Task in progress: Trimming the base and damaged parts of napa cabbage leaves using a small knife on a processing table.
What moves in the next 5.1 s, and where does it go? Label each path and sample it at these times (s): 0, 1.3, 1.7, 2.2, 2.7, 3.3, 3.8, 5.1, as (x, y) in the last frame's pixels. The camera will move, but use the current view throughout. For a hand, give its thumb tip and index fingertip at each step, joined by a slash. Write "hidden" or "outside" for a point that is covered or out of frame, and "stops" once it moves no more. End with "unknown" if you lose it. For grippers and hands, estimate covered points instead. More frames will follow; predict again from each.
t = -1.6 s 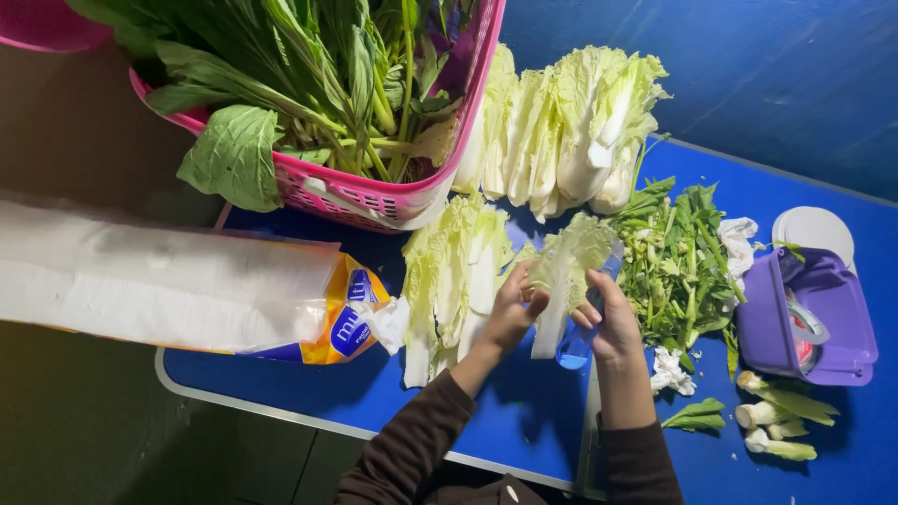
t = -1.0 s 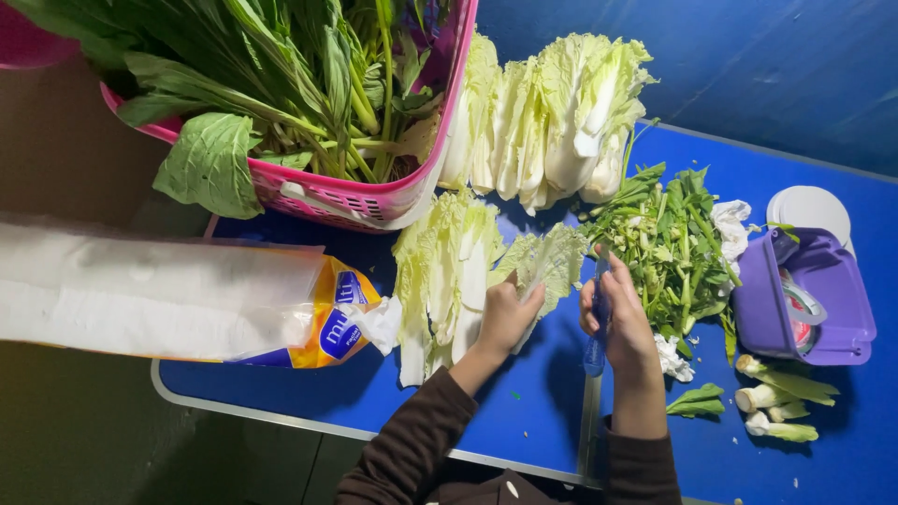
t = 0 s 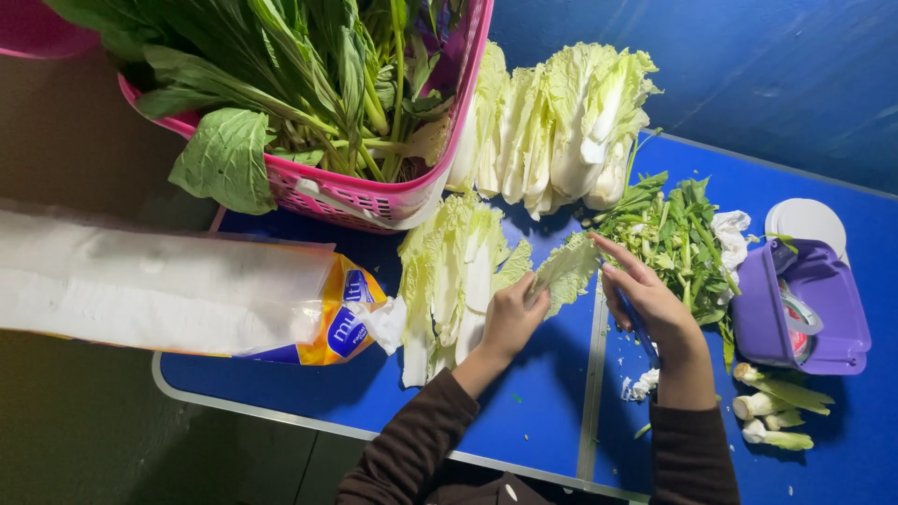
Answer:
blue utility knife: (624, 302) (648, 290) (633, 304) (611, 264) (612, 266) (595, 257) (680, 283) (585, 285)
left hand: (549, 293)/(538, 296) (554, 297)/(537, 287) (560, 299)/(541, 295) (559, 299)/(537, 289) (560, 300)/(539, 295) (554, 299)/(534, 297) (550, 296)/(531, 317) (555, 296)/(528, 283)
right hand: (607, 269)/(593, 237) (657, 241)/(660, 219) (612, 280)/(598, 235) (593, 254)/(578, 229) (586, 262)/(581, 218) (580, 250)/(567, 229) (686, 240)/(689, 212) (584, 285)/(578, 262)

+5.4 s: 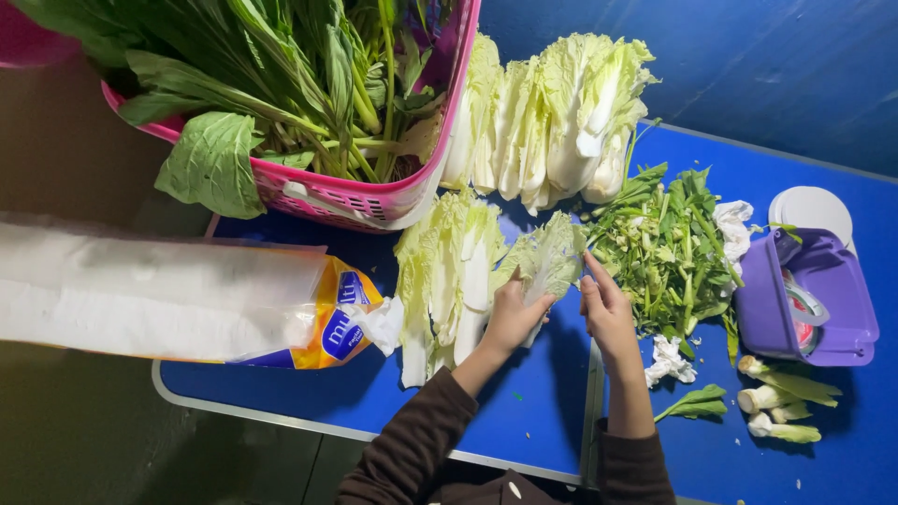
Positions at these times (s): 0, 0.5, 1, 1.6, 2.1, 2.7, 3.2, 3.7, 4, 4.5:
blue utility knife: (586, 278) (589, 275) (584, 274) (622, 251) (590, 258) (629, 265) (593, 255) (582, 263) (614, 254) (605, 273)
right hand: (586, 278)/(584, 254) (592, 278)/(588, 254) (578, 279)/(581, 247) (621, 245)/(626, 228) (582, 263)/(587, 224) (632, 247)/(668, 229) (595, 250)/(592, 228) (583, 256)/(573, 229) (617, 240)/(614, 213) (589, 246)/(570, 222)

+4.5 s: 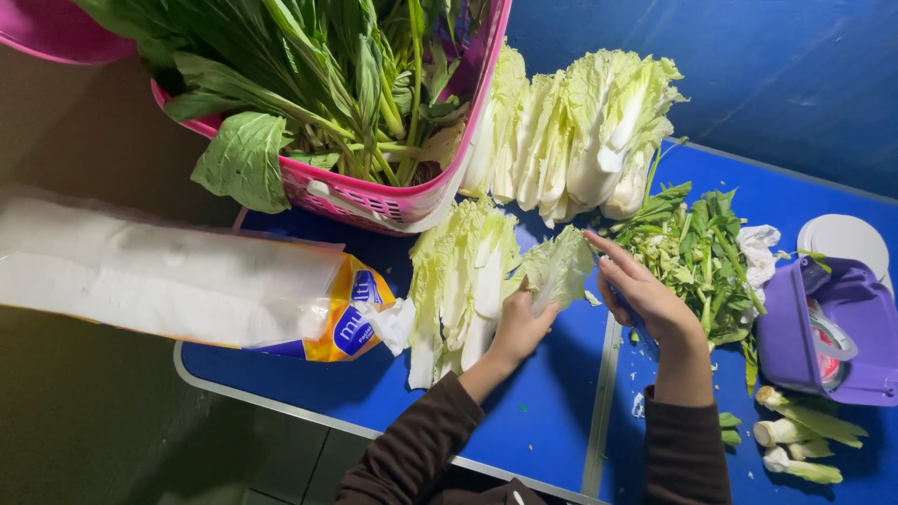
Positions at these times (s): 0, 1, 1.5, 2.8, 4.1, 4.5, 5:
pale green napa cabbage leaf: (554, 279) (545, 275) (548, 277) (552, 279) (558, 269) (607, 215) (626, 362)
blue utility knife: (616, 288) (601, 330) (591, 309) (607, 290) (663, 269) (705, 243) (822, 154)
left hand: (561, 304)/(543, 316) (559, 299)/(540, 304) (564, 302)/(548, 299) (562, 306)/(544, 305) (566, 295)/(547, 293) (632, 244)/(606, 239) (665, 393)/(627, 370)
right hand: (601, 260)/(584, 234) (600, 301)/(598, 270) (588, 296)/(586, 272) (605, 280)/(609, 263) (664, 227)/(646, 208) (710, 221)/(690, 200) outside/(846, 88)

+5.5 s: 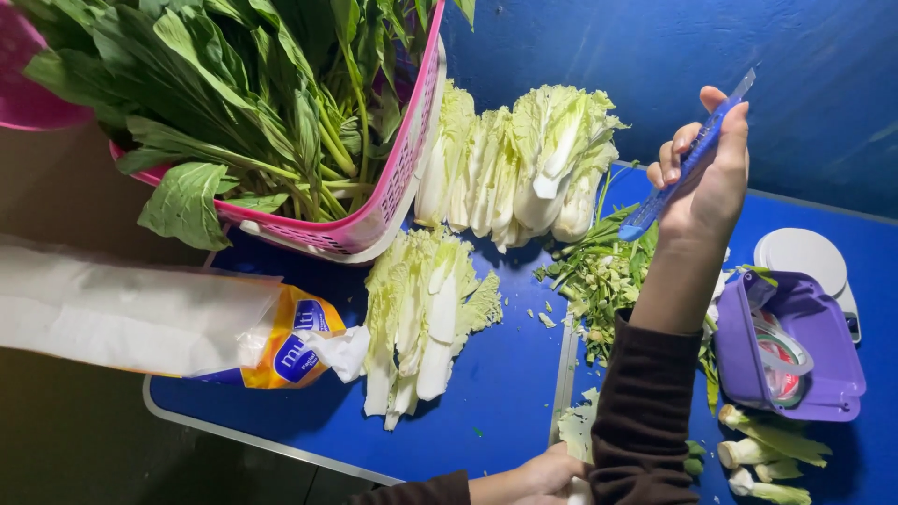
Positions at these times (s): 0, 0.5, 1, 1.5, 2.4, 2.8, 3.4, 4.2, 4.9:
pale green napa cabbage leaf: (578, 442) (599, 467) (532, 238) (554, 224) (526, 243) (525, 242) (525, 247) (525, 246) (528, 256)
blue utility knife: (688, 163) (676, 150) (616, 288) (596, 246) (579, 240) (603, 227) (581, 246) (597, 240) (574, 247)
left hand: (608, 479)/(616, 437) outside/(623, 461) (559, 280)/(552, 263) (541, 240)/(539, 230) (492, 243)/(499, 227) (490, 239)/(499, 226) (501, 244)/(504, 218) (502, 244)/(504, 219) (514, 249)/(519, 228)
right hand: (744, 105)/(699, 94) (709, 75)/(701, 63) (638, 251)/(608, 228) (602, 250)/(606, 211) (580, 242)/(585, 199) (597, 227)/(603, 193) (578, 248)/(567, 212) (596, 247)/(603, 205) (566, 252)/(560, 218)

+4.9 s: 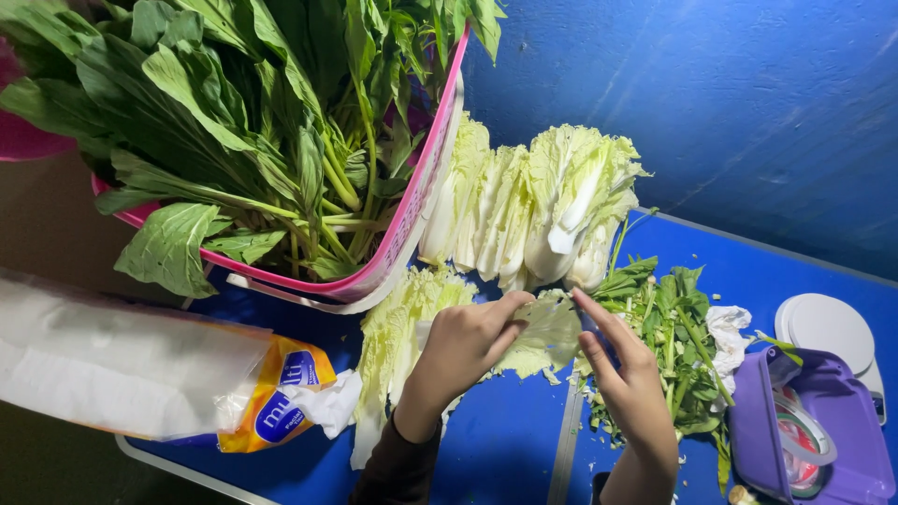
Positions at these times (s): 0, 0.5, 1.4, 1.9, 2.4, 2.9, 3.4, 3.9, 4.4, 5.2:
pale green napa cabbage leaf: (537, 334) (536, 339) (537, 337) (530, 298) (531, 287) (535, 278) (547, 281) (551, 287) (529, 275) (542, 282)
blue utility knife: (589, 330) (581, 339) (601, 330) (619, 325) (624, 323) (625, 330) (587, 323) (593, 320) (650, 313) (570, 336)
left hand: (523, 324)/(530, 301) (522, 327)/(524, 309) (519, 326)/(522, 308) (505, 305)/(503, 275) (508, 314)/(506, 271) (507, 308)/(507, 268) (527, 319)/(526, 269) (527, 319)/(527, 274) (514, 314)/(509, 267) (526, 317)/(519, 273)
right hand: (581, 336)/(575, 293) (575, 349)/(586, 288) (592, 335)/(588, 289) (609, 333)/(610, 308) (615, 336)/(624, 291) (615, 339)/(633, 290) (581, 327)/(602, 274) (589, 328)/(593, 286) (646, 310)/(685, 276) (569, 334)/(569, 287)

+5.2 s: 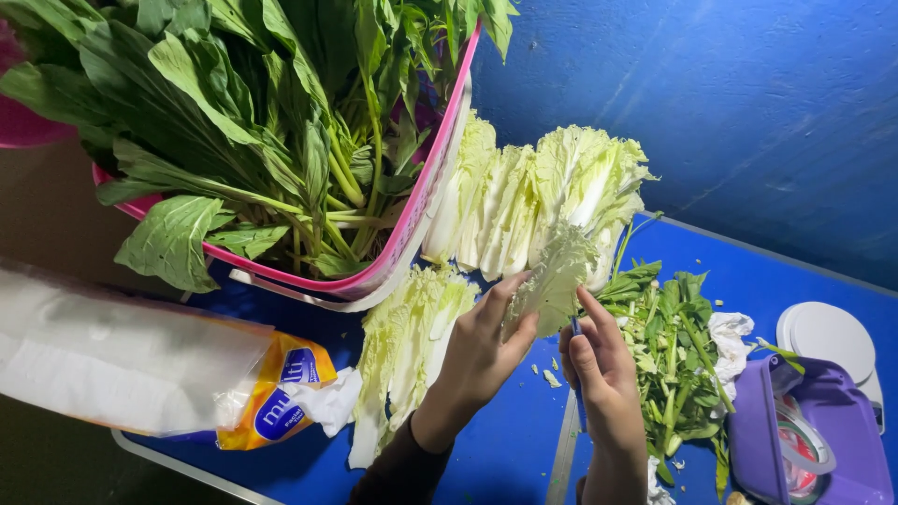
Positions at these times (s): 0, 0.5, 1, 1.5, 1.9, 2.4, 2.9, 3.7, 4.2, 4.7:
pale green napa cabbage leaf: (551, 285) (547, 284) (538, 288) (512, 285) (513, 284) (533, 280) (555, 168) (606, 182) (604, 190) (604, 190)
blue utility knife: (578, 339) (581, 327) (594, 321) (635, 314) (636, 317) (651, 325) (676, 340) (691, 366) stops
left hand: (534, 320)/(528, 275) (530, 318)/(522, 276) (524, 314)/(517, 274) (511, 304)/(491, 267) (513, 302)/(490, 264) (524, 301)/(502, 264) (527, 199)/(521, 144) (586, 173)/(593, 131) (561, 257)/(552, 219) (470, 396)/(463, 361)
right hand: (577, 337)/(578, 289) (580, 333)/(578, 295) (586, 329)/(593, 287) (628, 321)/(641, 287) (628, 321)/(642, 293) (644, 332)/(665, 292) (672, 351)/(690, 305) (684, 382)/(704, 327) (686, 384)/(703, 329) (677, 383)/(692, 331)

